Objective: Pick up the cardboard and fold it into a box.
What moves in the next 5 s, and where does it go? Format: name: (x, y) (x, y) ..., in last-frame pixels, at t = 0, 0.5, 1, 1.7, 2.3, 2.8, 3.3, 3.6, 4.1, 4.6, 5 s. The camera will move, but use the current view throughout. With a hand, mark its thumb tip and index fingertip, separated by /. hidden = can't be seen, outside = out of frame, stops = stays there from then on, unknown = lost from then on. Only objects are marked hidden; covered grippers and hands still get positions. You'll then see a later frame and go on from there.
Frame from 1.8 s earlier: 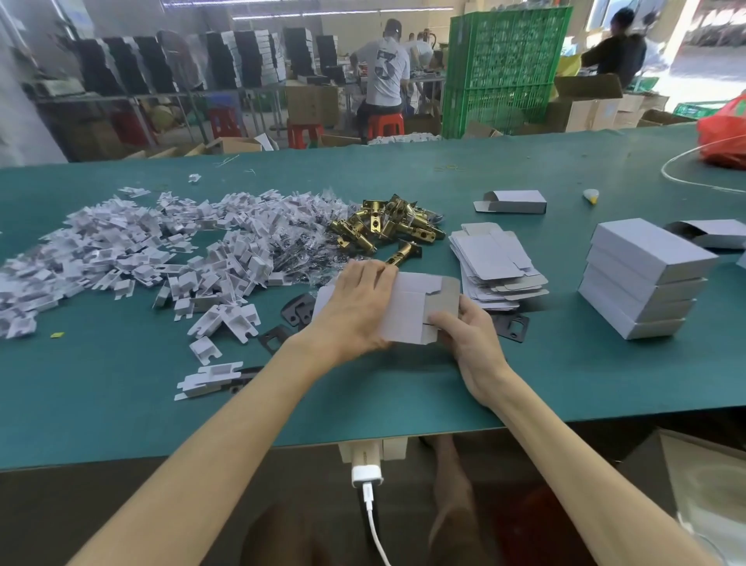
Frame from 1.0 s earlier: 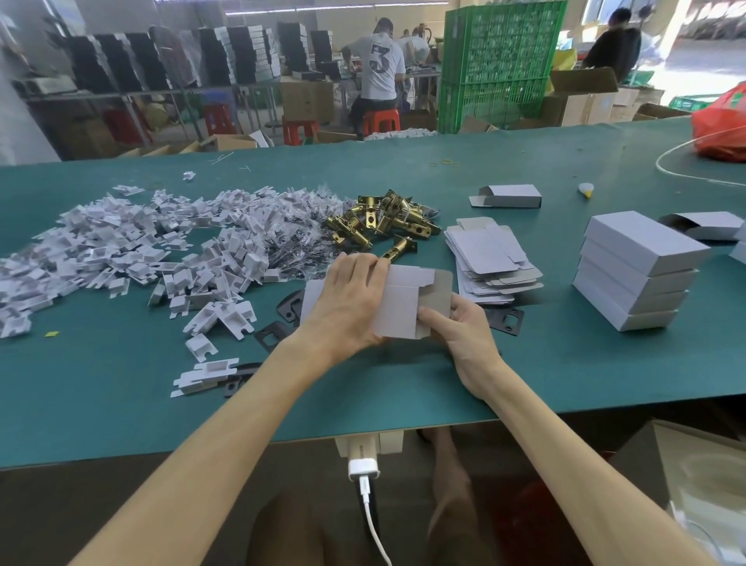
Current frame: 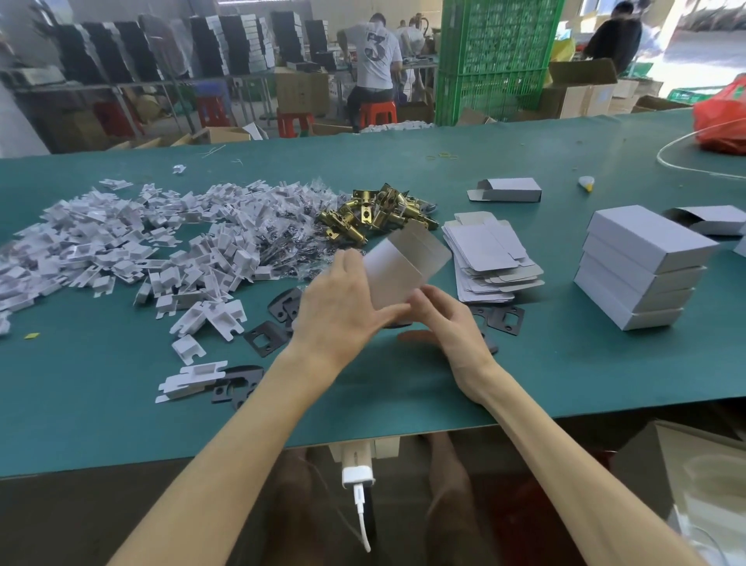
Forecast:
white cardboard box: (390, 271) (379, 329) (378, 318) (380, 325) (376, 327) (387, 340) (385, 348) (393, 355) (394, 358) (388, 349) (395, 309)
left hand: (413, 304)/(356, 273) (379, 306)/(373, 319) (362, 292)/(372, 304) (365, 297)/(370, 301) (363, 283)/(367, 256) (364, 291)/(367, 280) (366, 296)/(370, 290) (364, 296)/(369, 303) (368, 296)/(382, 294) (356, 287)/(349, 262) (334, 280)/(335, 291)
right hand: (410, 288)/(398, 291) (406, 300)/(400, 298) (407, 309)/(405, 312) (399, 304)/(429, 261) (398, 305)/(419, 260) (406, 303)/(406, 270) (400, 307)/(397, 293) (399, 308)/(394, 297) (400, 307)/(393, 302) (390, 314)/(400, 295) (415, 300)/(418, 293)

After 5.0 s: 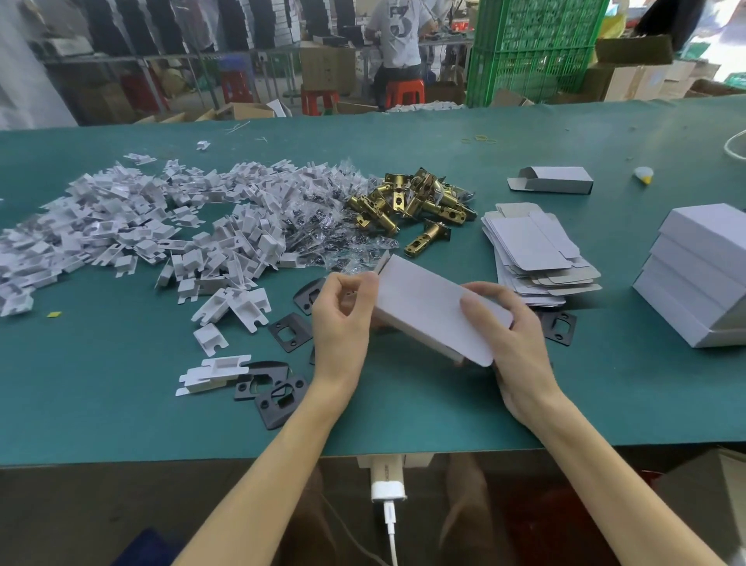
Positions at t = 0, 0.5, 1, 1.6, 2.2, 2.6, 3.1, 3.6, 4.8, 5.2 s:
white cardboard box: (436, 310) (447, 287) (446, 298) (440, 300) (439, 301) (442, 303) (446, 302) (422, 277) (381, 276) (385, 274)
brass door latch: (427, 238) (427, 238) (427, 238) (427, 238) (427, 238) (427, 238) (427, 238) (427, 238) (427, 238) (444, 211)
left hand: (369, 274)/(369, 286) (374, 269)/(379, 287) (383, 280)/(386, 261) (368, 279)/(386, 271) (371, 290)/(386, 266) (374, 284)/(378, 263) (395, 299)/(381, 261) (362, 288)/(359, 261) (349, 265)/(383, 272) (386, 282)/(384, 277)
right hand: (460, 302)/(462, 293) (479, 297)/(478, 284) (465, 305)/(461, 293) (463, 306)/(460, 294) (461, 307)/(456, 297) (461, 307)/(455, 297) (459, 308)/(454, 301) (449, 312)/(473, 256) (433, 270)/(417, 238) (421, 250)/(409, 243)

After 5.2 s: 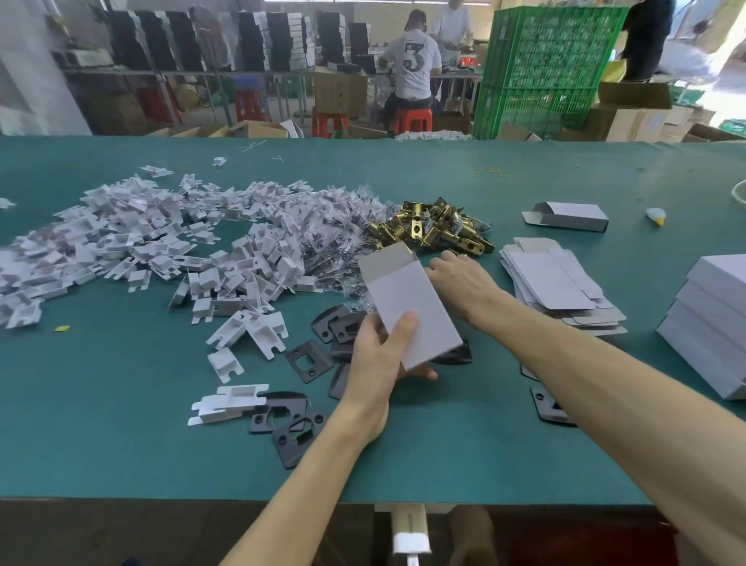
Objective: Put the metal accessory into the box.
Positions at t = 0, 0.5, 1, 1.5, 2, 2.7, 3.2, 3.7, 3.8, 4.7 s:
white cardboard box: (410, 307) (441, 324) (445, 332) (443, 338) (446, 343) (443, 343) (448, 316) (447, 329) (447, 329) (420, 320)
brass door latch: (472, 247) (506, 208) (465, 225) (447, 281) hidden hidden hidden hidden hidden hidden
white plastic insert: (267, 331) (267, 331) (267, 331) (267, 331) (267, 331) (267, 331) (267, 331) (267, 331) (252, 327) (410, 237)
left hand: (413, 315)/(408, 309) (443, 335)/(425, 317) (447, 348)/(435, 323) (452, 354)/(436, 319) (459, 359)/(448, 323) (455, 356)/(443, 330) (435, 360)/(424, 341) (447, 353)/(436, 330) (447, 353)/(434, 328) (431, 331)/(425, 316)
right hand: (442, 281)/(429, 273) (471, 223)/(486, 212) (452, 217)/(466, 193) (426, 284)/(438, 266) (427, 296)/(431, 306) (416, 289)/(427, 292) (360, 311)/(343, 308) (239, 347)/(270, 323) (243, 343)/(265, 312) (403, 250)/(400, 226)

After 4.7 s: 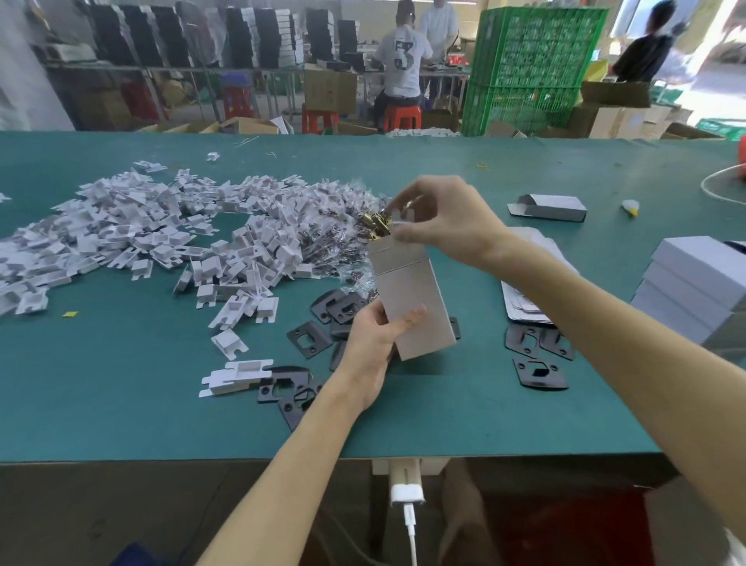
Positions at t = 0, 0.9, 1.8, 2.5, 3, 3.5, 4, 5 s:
white cardboard box: (411, 299) (431, 310) (434, 294) (435, 295) (436, 296) (433, 300) (431, 305) (432, 311)
left hand: (422, 307)/(416, 295) (437, 323)/(425, 304) (427, 326)/(422, 304) (428, 329)/(425, 310) (428, 328)/(424, 303) (430, 325)/(422, 309) (436, 323)/(425, 304) (437, 323)/(427, 304)
right hand: (396, 233)/(393, 211) (383, 235)/(372, 232) (361, 279)/(351, 276) (363, 280)/(356, 278) (367, 272)/(356, 272) (373, 245)/(351, 249) (418, 206)/(410, 202) (399, 277)/(413, 275)

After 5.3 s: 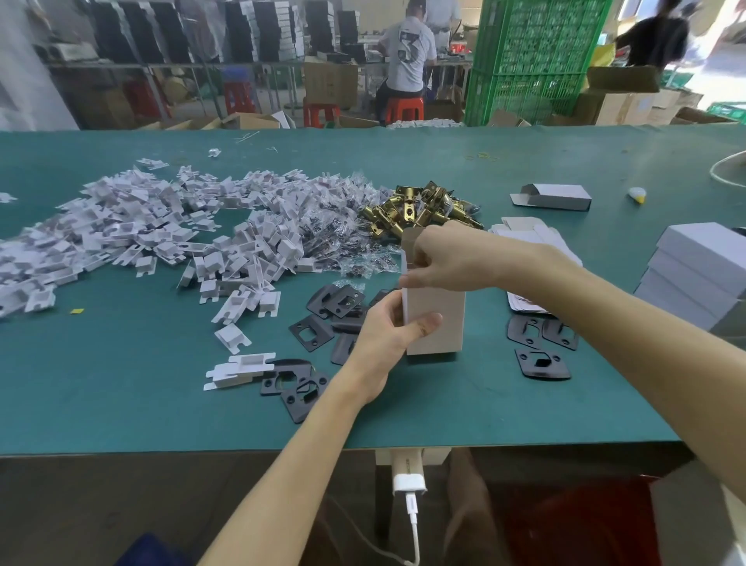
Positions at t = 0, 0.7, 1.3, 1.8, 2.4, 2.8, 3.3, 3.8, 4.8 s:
white cardboard box: (434, 303) (435, 304) (435, 288) (435, 287) (432, 297) (432, 297) (432, 298) (434, 304) (441, 284)
black metal strike plate: (343, 301) (343, 301) (343, 301) (336, 304) (330, 283) (401, 220) (423, 255) hidden hidden
left hand: (439, 315)/(431, 296) (438, 315)/(429, 295) (431, 322)/(427, 308) (422, 320)/(414, 296) (436, 316)/(427, 298) (436, 312)/(426, 293) (437, 312)/(427, 294) (440, 313)/(430, 295) (432, 326)/(422, 310)
right hand: (396, 278)/(433, 275) (401, 279)/(415, 270) (364, 250)/(348, 261) (341, 299)/(336, 285) (333, 284)/(332, 273) (401, 220)/(403, 204) (424, 259)/(421, 248) (391, 279)/(420, 277) (364, 270)/(363, 276)

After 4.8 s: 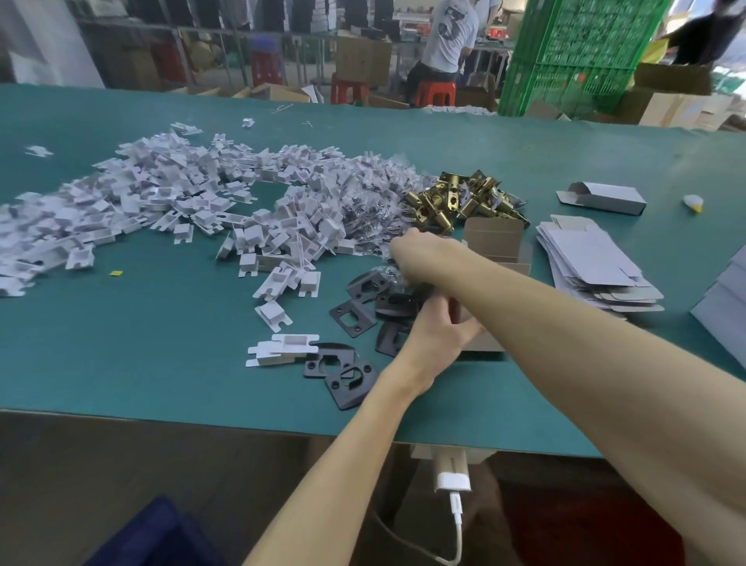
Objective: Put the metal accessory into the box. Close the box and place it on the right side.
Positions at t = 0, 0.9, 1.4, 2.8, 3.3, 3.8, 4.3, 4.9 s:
white cardboard box: (495, 280) (488, 292) (487, 292) (491, 294) (479, 323) (479, 329) (448, 300) (467, 294)
small clear bag of screws: hidden (462, 202) (470, 244) hidden hidden hidden hidden hidden
left hand: (483, 323)/(471, 305) (494, 309)/(471, 255) (492, 306)/(456, 236) (491, 303)/(465, 238) (475, 288)/(466, 281) (464, 289)/(472, 283) (424, 270)/(421, 248) (438, 277)/(419, 230)
right hand: (412, 258)/(412, 265) (467, 196)/(463, 187) (475, 242)/(479, 236) (509, 270)/(507, 244) (501, 293)/(503, 288) (500, 295)/(497, 296) (455, 321)/(462, 297) (493, 298)/(497, 279)

